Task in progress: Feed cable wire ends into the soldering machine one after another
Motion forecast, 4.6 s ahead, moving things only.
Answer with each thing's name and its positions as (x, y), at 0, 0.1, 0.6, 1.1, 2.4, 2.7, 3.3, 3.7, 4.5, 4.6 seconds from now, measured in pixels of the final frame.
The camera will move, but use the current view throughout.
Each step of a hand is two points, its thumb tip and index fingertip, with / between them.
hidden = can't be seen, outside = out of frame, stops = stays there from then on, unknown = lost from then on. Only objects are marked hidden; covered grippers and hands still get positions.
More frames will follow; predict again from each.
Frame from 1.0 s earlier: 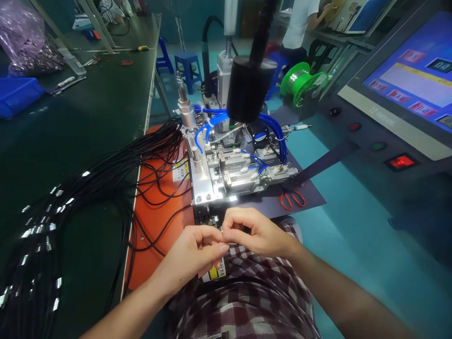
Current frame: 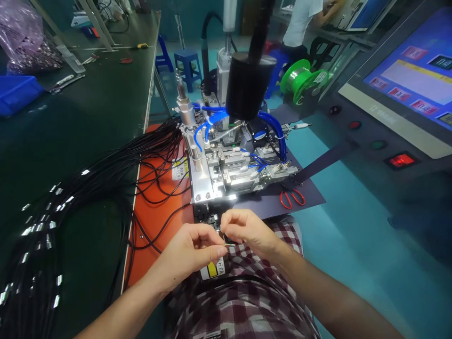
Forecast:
black cable with colored wire ends: (227, 243) (226, 239) (224, 231) (221, 227) (220, 227) (219, 228) (224, 242) (220, 230) stops
left hand: (230, 249)/(222, 253) (229, 242)/(221, 248) (224, 229)/(221, 234) (223, 228)/(223, 231) (220, 226)/(218, 234) (219, 226)/(218, 234) (224, 244)/(221, 248) (218, 230)/(218, 235) stops

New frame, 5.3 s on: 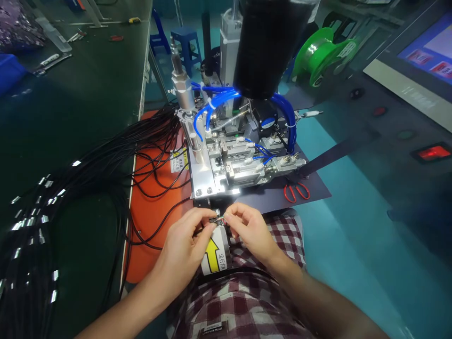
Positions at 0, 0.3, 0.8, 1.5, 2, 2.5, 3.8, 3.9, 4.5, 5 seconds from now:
left hand: (214, 225)/(218, 223) (205, 218)/(215, 215) (205, 221)/(217, 215) stops
right hand: (222, 214)/(227, 223) (220, 207)/(224, 214) stops

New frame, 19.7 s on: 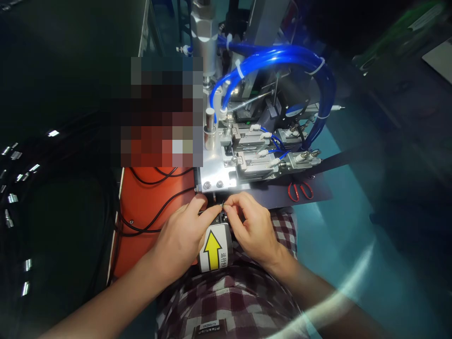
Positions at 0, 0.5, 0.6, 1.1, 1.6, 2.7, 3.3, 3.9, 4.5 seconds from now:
left hand: (207, 219)/(220, 208) (209, 218)/(221, 208) (209, 218)/(221, 208) (208, 219)/(221, 207) (204, 218)/(215, 211) (200, 225)/(212, 212) (203, 224)/(218, 208) stops
right hand: (231, 206)/(228, 211) (233, 207)/(229, 211) (234, 206)/(229, 211) (232, 204)/(230, 210) (224, 202)/(228, 211) (230, 211)/(230, 221) (227, 204)/(229, 212) stops

